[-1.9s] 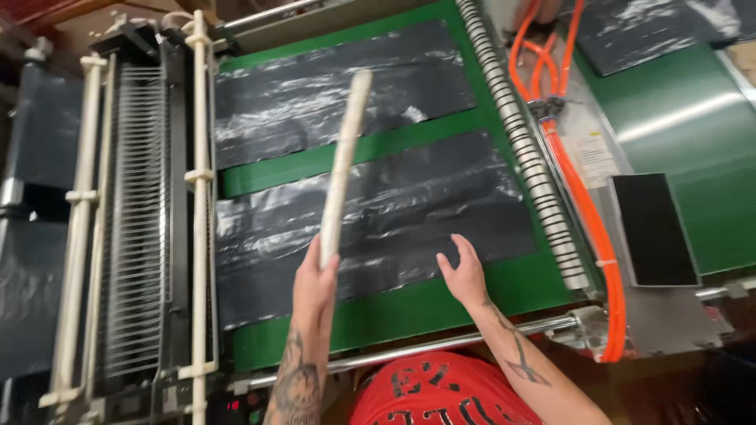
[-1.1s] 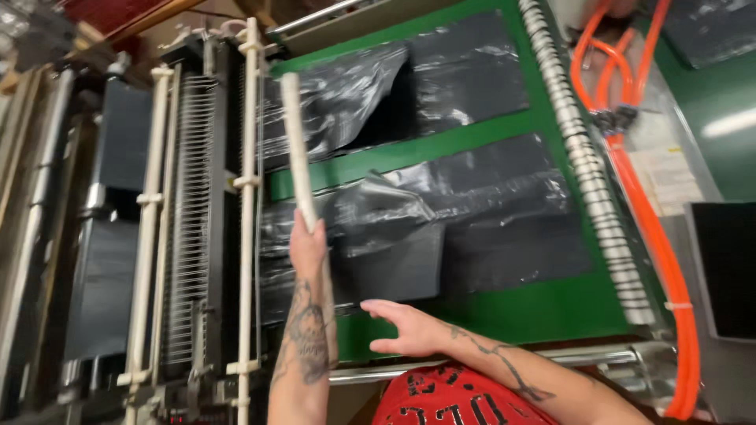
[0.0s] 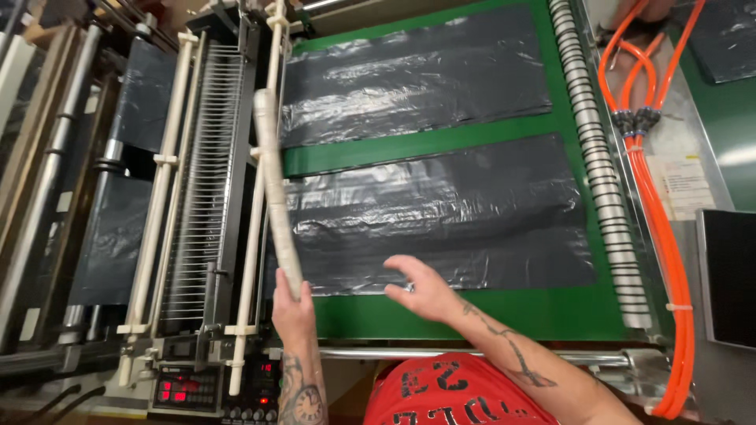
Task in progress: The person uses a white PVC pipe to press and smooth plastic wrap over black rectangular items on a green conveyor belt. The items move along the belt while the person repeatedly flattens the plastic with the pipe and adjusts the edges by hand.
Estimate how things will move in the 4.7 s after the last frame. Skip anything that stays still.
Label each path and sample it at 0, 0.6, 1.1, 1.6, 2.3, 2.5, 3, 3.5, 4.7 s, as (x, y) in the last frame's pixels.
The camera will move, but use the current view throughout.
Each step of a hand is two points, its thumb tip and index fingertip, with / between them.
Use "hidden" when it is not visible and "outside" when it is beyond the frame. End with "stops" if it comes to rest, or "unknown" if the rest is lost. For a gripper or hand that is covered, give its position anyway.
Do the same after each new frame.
white plastic-wrapped pipe: (281, 230) (371, 189) (463, 185) (316, 237) (407, 192) (468, 195) (365, 224) (266, 243) (327, 262)
left hand: (305, 283)/(279, 267) (381, 194)/(364, 178) (452, 214)/(444, 190) (328, 294)/(306, 276) (419, 196)/(400, 181) (475, 204)/(462, 181) (366, 272)/(348, 245) (285, 262)/(258, 252) (336, 267)/(312, 249)
right hand: (387, 291)/(385, 265) (390, 289)/(393, 254) (507, 236)/(528, 225) (410, 261)/(412, 237) (417, 256)/(428, 231) (507, 234)/(527, 225) (436, 253)/(443, 232) (349, 322)/(346, 305) (433, 257)/(443, 231)

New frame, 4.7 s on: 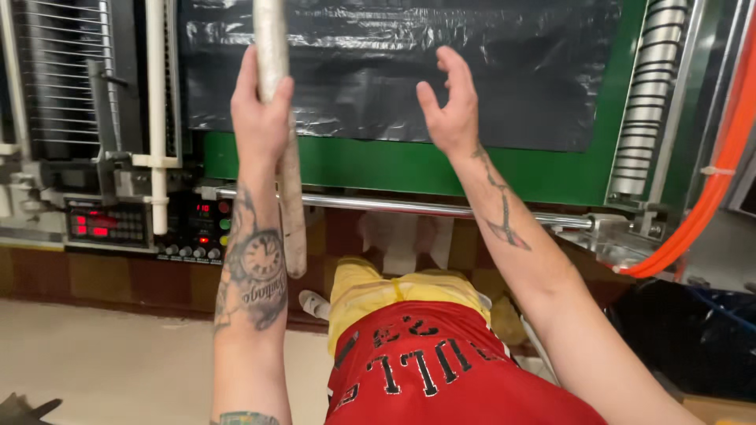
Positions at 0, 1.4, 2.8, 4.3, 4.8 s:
white plastic-wrapped pipe: (274, 71) outside (438, 36) (444, 8) (226, 22)
left hand: (288, 80)/(250, 48) outside (425, 81)/(420, 43) (441, 39)/outside (259, 128)/(219, 97)
right hand: (421, 83)/(441, 49) (496, 110)/(521, 98) (506, 116)/(540, 101) (506, 104)/(541, 89) (426, 109)/(439, 83)

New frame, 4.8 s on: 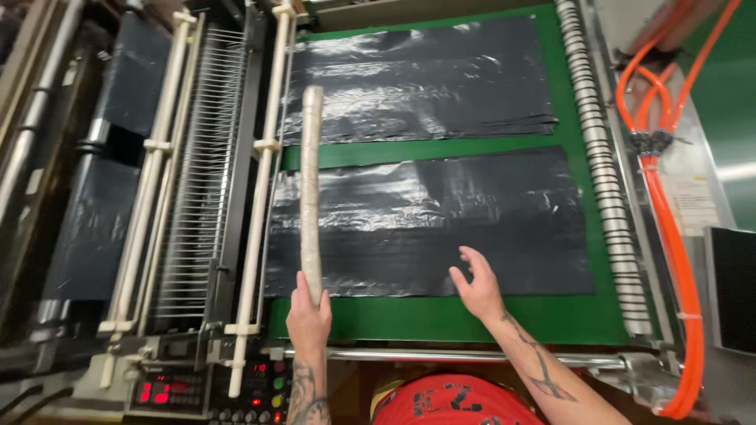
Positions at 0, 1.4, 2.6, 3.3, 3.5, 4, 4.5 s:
white plastic-wrapped pipe: (310, 224) (362, 238) (354, 214) (352, 212) (354, 213) (346, 212) (333, 203)
left hand: (326, 293)/(299, 273) (360, 302)/(341, 276) (358, 279)/(335, 253) (357, 284)/(337, 260) (358, 283)/(338, 259) (353, 282)/(332, 258) (345, 211)/(325, 195)
right hand: (454, 270)/(460, 249) (491, 275)/(498, 255) (449, 294)/(474, 259) (459, 287)/(476, 261) (458, 287)/(474, 263) (456, 287)/(469, 263) (381, 317)/(376, 293)

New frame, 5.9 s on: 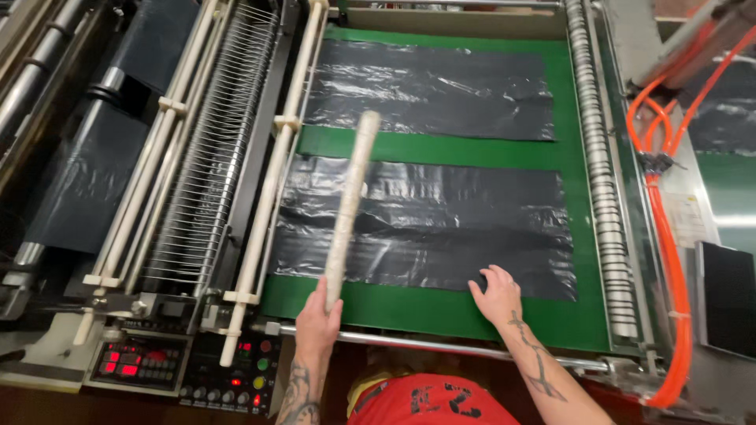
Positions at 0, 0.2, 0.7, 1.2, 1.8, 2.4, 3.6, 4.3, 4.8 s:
white plastic-wrapped pipe: (341, 236) (345, 227) (306, 206) (456, 181) (337, 216) (321, 191) (301, 187) (454, 192) (414, 199)
left hand: (339, 303)/(323, 277) (337, 299)/(323, 272) (321, 227)/(299, 209) (455, 205)/(444, 181) (336, 285)/(317, 260) (335, 193)/(312, 175) (318, 250)/(292, 228) (460, 206)/(447, 183) (399, 251)/(388, 220)
right hand: (471, 283)/(481, 271) (470, 278)/(481, 268) (385, 294)/(381, 281) (526, 238)/(522, 237) (479, 259)/(481, 252) (388, 294)/(385, 269) (436, 274)/(439, 254) (476, 235)/(471, 232) (483, 277)/(489, 262)

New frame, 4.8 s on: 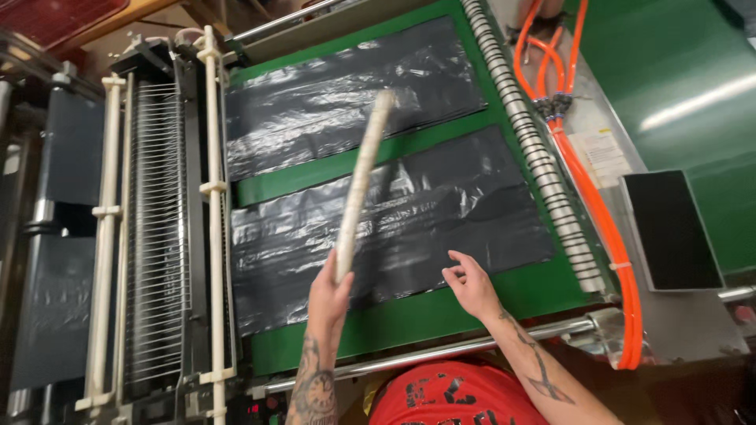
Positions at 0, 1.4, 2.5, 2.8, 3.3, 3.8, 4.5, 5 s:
white plastic-wrapped pipe: (352, 218) (415, 199) (299, 229) (400, 198) (293, 244) (245, 270) (427, 204) (322, 233)
left hand: (353, 275)/(334, 248) (415, 223)/(401, 197) (317, 237)/(293, 222) (402, 227)/(389, 201) (307, 299)/(285, 279) (268, 292)/(238, 281) (427, 227)/(417, 200) (334, 277)/(312, 256)
right hand: (446, 272)/(450, 253) (447, 245)/(465, 221) (410, 328)/(423, 325) (467, 240)/(485, 219) (443, 276)/(454, 247) (432, 278)/(431, 258) (472, 234)/(501, 219) (448, 274)/(458, 248)

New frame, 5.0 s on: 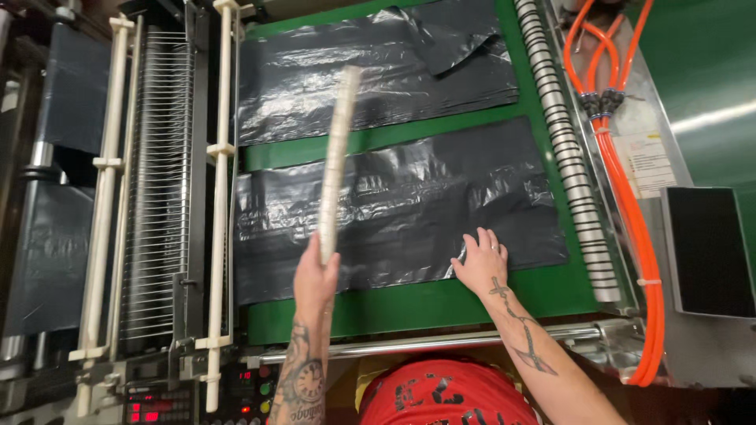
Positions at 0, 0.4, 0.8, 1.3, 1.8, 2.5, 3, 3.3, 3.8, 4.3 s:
white plastic-wrapped pipe: (330, 210) (246, 201) (387, 145) (405, 167) (262, 252) (427, 146) (393, 180) (242, 219) (259, 193) (453, 145)
left hand: (338, 256)/(317, 233) (265, 226)/(238, 205) (372, 172)/(353, 150) (410, 180)/(396, 156) (286, 295)/(255, 278) (443, 159)/(425, 137) (398, 190)/(382, 166) (263, 254)/(232, 231) (274, 201)/(249, 181) (459, 152)/(444, 134)
right hand: (453, 263)/(466, 238) (453, 261)/(466, 237) (468, 288)/(476, 275) (444, 249)/(451, 230) (452, 258)/(468, 231) (462, 317)/(468, 303) (436, 288)/(441, 274) (444, 282)/(455, 256) (445, 283)/(455, 256) (486, 226)/(515, 217)

